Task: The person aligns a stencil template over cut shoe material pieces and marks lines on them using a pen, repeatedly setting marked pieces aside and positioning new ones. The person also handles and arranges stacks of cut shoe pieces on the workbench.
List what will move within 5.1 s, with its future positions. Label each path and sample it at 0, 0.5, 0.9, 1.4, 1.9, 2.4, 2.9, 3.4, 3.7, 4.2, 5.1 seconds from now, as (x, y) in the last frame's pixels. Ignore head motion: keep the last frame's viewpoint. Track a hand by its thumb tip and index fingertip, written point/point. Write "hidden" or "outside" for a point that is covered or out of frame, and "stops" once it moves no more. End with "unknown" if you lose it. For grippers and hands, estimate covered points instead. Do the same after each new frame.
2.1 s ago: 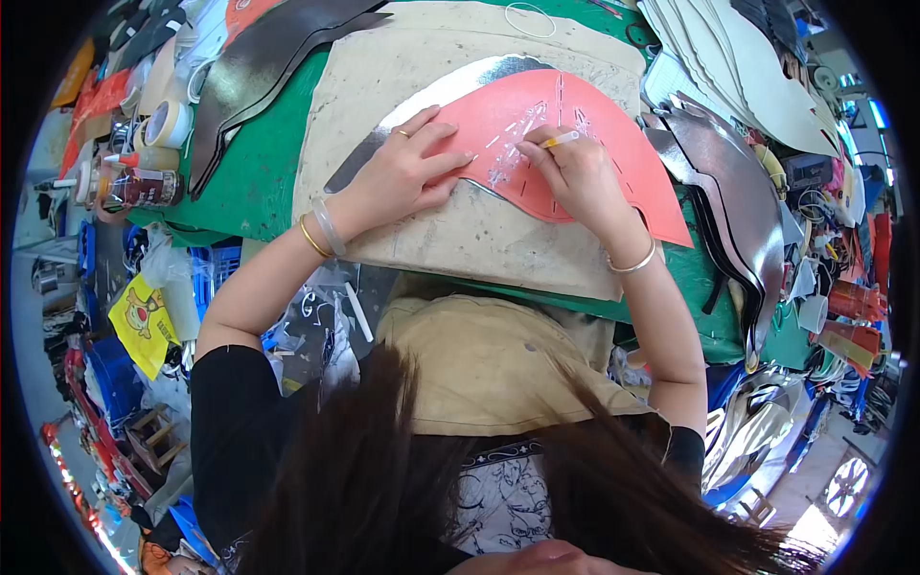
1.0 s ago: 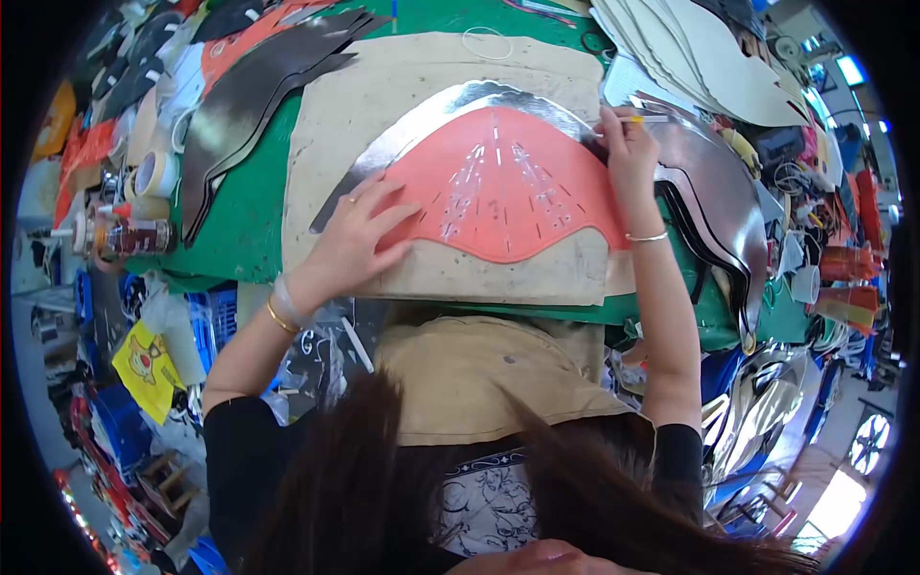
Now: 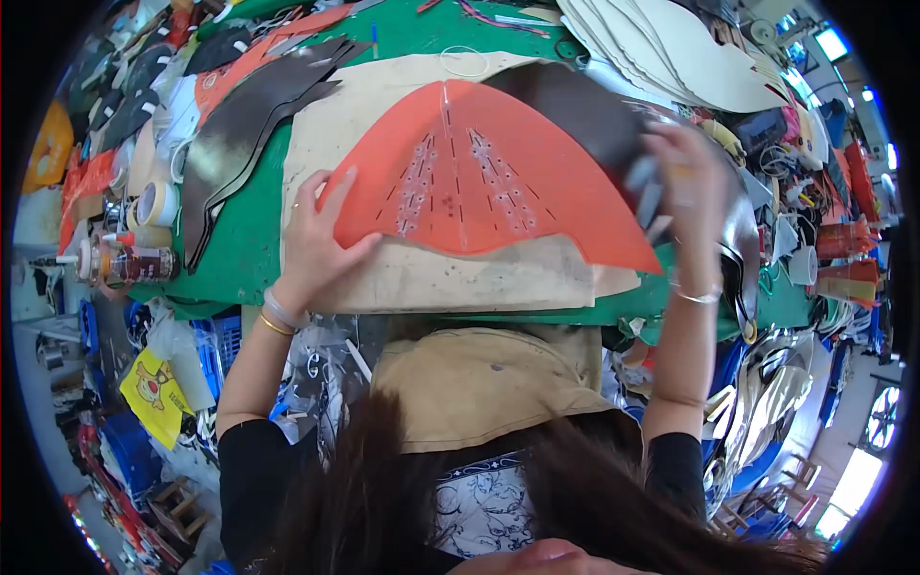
red stencil template: (454, 165) (473, 172) (466, 165) (467, 166) (468, 166) (469, 166) (468, 166) (465, 165) (464, 164) (457, 166) (742, 175)
white pen with yellow band: (680, 172) (623, 184) (583, 194) (579, 190) (542, 150) (533, 154) (523, 149) (452, 161) (438, 164) hidden hidden
metallic dark shoe piece: (582, 112) (672, 151) (672, 151) (672, 151) (672, 151) (672, 151) (672, 151) (672, 151) (672, 151) (672, 151) hidden
metallic dark shoe piece: (442, 108) (442, 108) hidden hidden hidden hidden hidden hidden hidden hidden (701, 182)
metallic dark shoe piece: hidden hidden hidden hidden hidden hidden hidden hidden hidden (221, 140) (247, 105)
left hand: (368, 237)/(352, 172) (387, 224)/(385, 180) (386, 221)/(386, 187) (382, 218)/(387, 190) (382, 217)/(387, 191) (383, 217)/(388, 191) (383, 217)/(388, 191) (384, 218)/(388, 193) (382, 217)/(388, 192) (382, 217)/(385, 192) (260, 123)/(260, 107)
right hand: (652, 138)/(654, 133) (607, 214)/(609, 158) (567, 209)/(559, 165) (566, 205)/(555, 164) (522, 157)/(526, 157) (508, 160)/(520, 165) (496, 162)/(505, 164) (433, 175)/(443, 172) (416, 177)/(428, 174) (477, 146)/(485, 125) (783, 227)/(781, 226)

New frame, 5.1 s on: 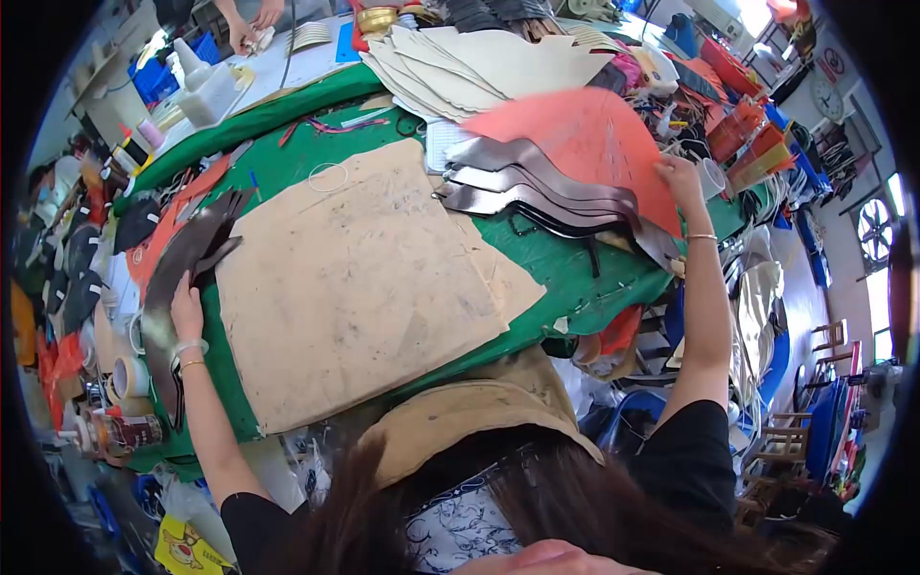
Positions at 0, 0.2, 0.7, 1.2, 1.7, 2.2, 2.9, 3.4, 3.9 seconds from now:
red stencil template: (597, 144) (637, 85) (385, 105) (355, 293) (346, 278) stops
white pen with yellow band: hidden hidden (551, 127) (454, 249) (440, 235) (439, 230) (432, 236) (396, 237) (382, 250)
metallic dark shoe piece: (553, 175) (532, 156) stops
metallic dark shoe piece: (175, 273) (178, 270) (370, 265) (295, 245) (295, 245) hidden hidden hidden hidden
metallic dark shoe piece: hidden hidden (380, 286) (376, 310) (372, 338) stops
left hand: (191, 286)/(187, 271) (167, 273)/(161, 265) (425, 299)/(422, 257) (327, 363)/(310, 327) (305, 347)/(298, 320) (305, 345)/(300, 319) (306, 342)/(308, 320) unknown
right hand: (655, 162)/(654, 162) (705, 142)/(700, 137) (512, 117)/(505, 111) (426, 240)/(425, 229) (414, 228)/(414, 218) (416, 223)/(414, 213) (409, 218)/(397, 201) (378, 254)/(389, 251) (369, 268)/(374, 260)

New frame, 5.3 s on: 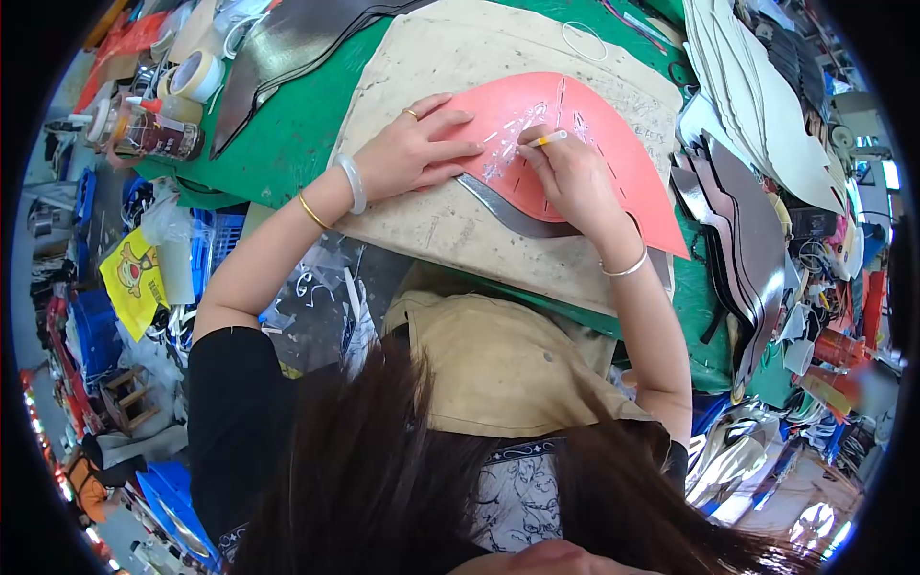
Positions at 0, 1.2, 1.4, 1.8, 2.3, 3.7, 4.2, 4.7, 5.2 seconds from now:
red stencil template: (553, 145) (521, 131) (507, 116) (525, 177) (534, 157) (540, 160) stops
white pen with yellow band: (543, 141) (678, 204) (696, 215) (799, 308) (661, 251) (650, 250) (629, 188) (615, 186) (550, 161)
metallic dark shoe piece: hidden hidden hidden (758, 291) (753, 221) stops
left hand: (452, 169)/(477, 148) (450, 163)/(476, 132) (440, 130)/(437, 67) (472, 207)/(497, 124) (454, 186)/(472, 148) (442, 173)/(462, 149) (442, 173)/(462, 148) unknown
right hand: (525, 150)/(527, 143) (628, 152)/(647, 144) (692, 185)/(694, 172) (802, 279)/(801, 274) (640, 254)/(658, 208) (641, 237)/(643, 208) (605, 185)/(607, 184) (591, 184)/(595, 190) (527, 165)/(532, 163)

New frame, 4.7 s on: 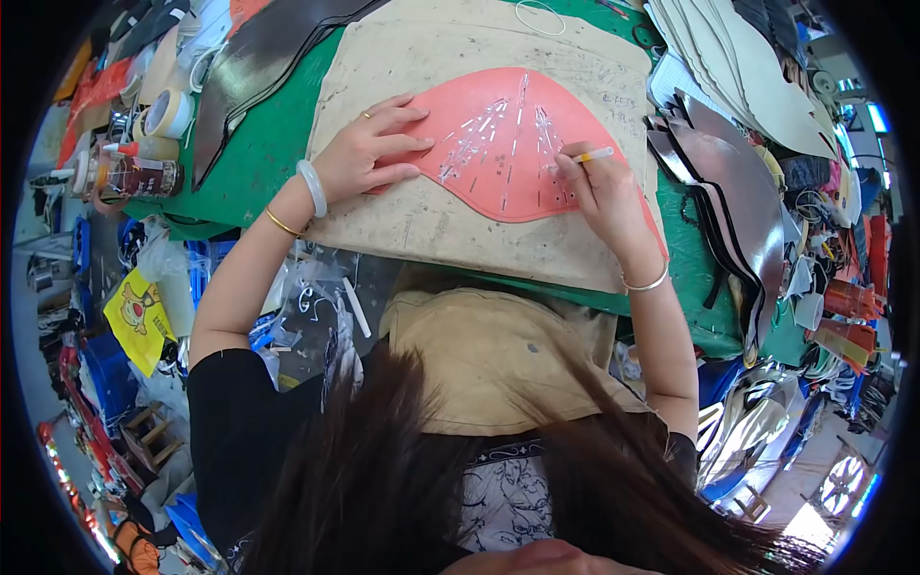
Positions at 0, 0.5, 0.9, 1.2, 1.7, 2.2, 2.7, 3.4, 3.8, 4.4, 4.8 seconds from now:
red stencil template: (517, 143) (521, 143) (515, 157) (510, 167) (502, 185) (492, 195) (483, 182) (471, 210) (484, 207) (656, 153) (774, 82)
white pen with yellow band: (585, 157) (511, 141) (497, 126) (477, 126) (636, 106) hidden hidden hidden hidden hidden hidden
metallic dark shoe piece: hidden hidden hidden hidden (507, 83) (474, 94) (545, 90) (778, 194) (735, 163) stops
metallic dark shoe piece: hidden hidden hidden hidden (285, 6) (285, 6) (285, 6) (282, 9) (231, 51) (233, 53) (494, 113)
right hand: (559, 158)/(566, 164) (488, 149)/(494, 147) (474, 144)/(480, 139) (461, 138)/(468, 133) (601, 94)/(600, 96) (588, 99)/(590, 100) (587, 203)/(630, 152) (804, 270)/(815, 253) (569, 266)/(605, 209) (752, 257)/(753, 251) (794, 128)/(783, 114)

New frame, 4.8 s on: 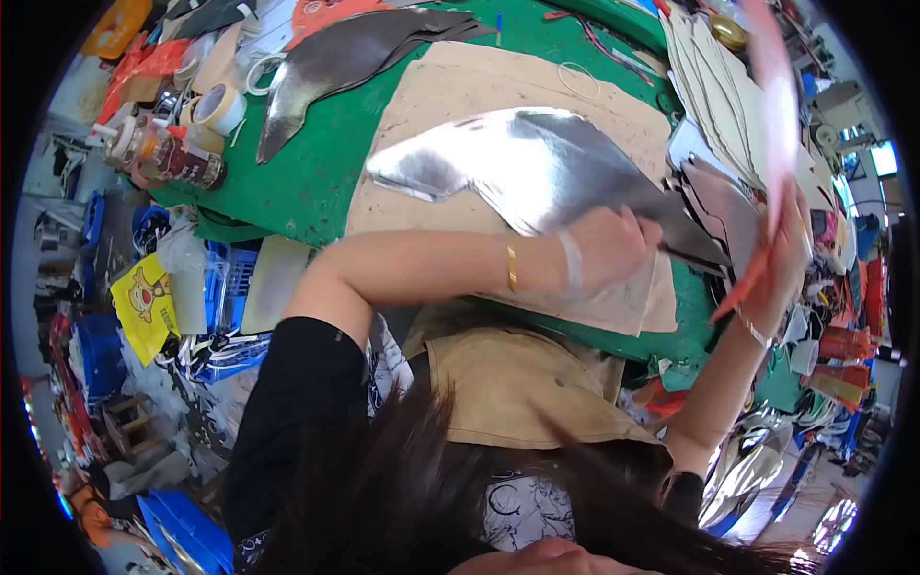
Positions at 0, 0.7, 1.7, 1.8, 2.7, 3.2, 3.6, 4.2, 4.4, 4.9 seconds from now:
red stencil template: (776, 144) (563, 195) stops
white pen with yellow band: hidden (649, 211) (642, 217) (642, 217) (645, 209) (633, 207) (619, 194) (565, 167) (556, 161) (657, 215)
metallic dark shoe piece: (539, 165) (549, 118) hidden hidden hidden hidden hidden hidden hidden hidden
left hand: (621, 238)/(625, 227) (473, 198)/(488, 169) (469, 187)/(491, 174) (469, 187)/(492, 174) unknown
right hand: (788, 186)/(780, 173) (636, 186)/(640, 178) (637, 185)/(641, 172) (640, 182)/(644, 167) (617, 203)/(619, 205) (607, 202)/(611, 204) (586, 190)/(587, 195) (538, 170)/(546, 172) (531, 164)/(541, 169) (638, 218)/(661, 189)

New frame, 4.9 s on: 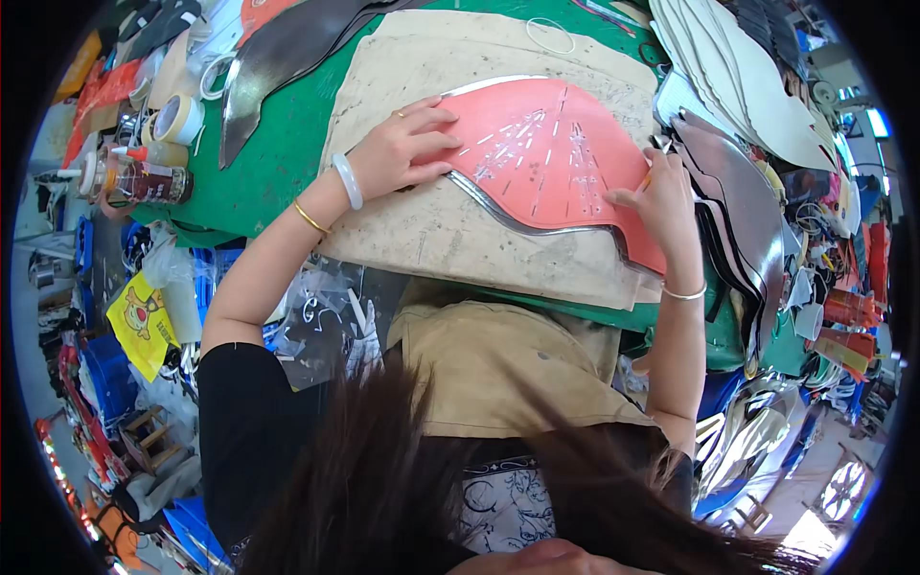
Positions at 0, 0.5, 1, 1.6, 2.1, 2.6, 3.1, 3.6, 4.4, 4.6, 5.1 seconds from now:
red stencil template: (549, 152) (752, 165) (688, 83) (527, 155) stops
white pen with yellow band: (647, 178) hidden hidden (626, 167) (621, 170) (622, 163) (604, 169) (512, 159) (491, 136) (491, 131) hidden
metallic dark shoe piece: hidden (698, 159) (714, 170) (740, 188) stops
metallic dark shoe piece: (525, 229) (527, 150) (522, 153) (572, 227) stops
left hand: (438, 163)/(456, 138) (407, 118)/(407, 86) (389, 126)/(392, 115) (419, 190)/(435, 159) stops
right hand: (625, 182)/(649, 149) (811, 253)/(810, 248) (778, 207)/(775, 189) (612, 144)/(612, 135) (615, 144)/(611, 128) (592, 158)/(593, 162) (574, 165)/(578, 168) (492, 161)/(499, 155) (467, 145)/(489, 152) (467, 143)/(486, 146) (610, 167)/(631, 144)

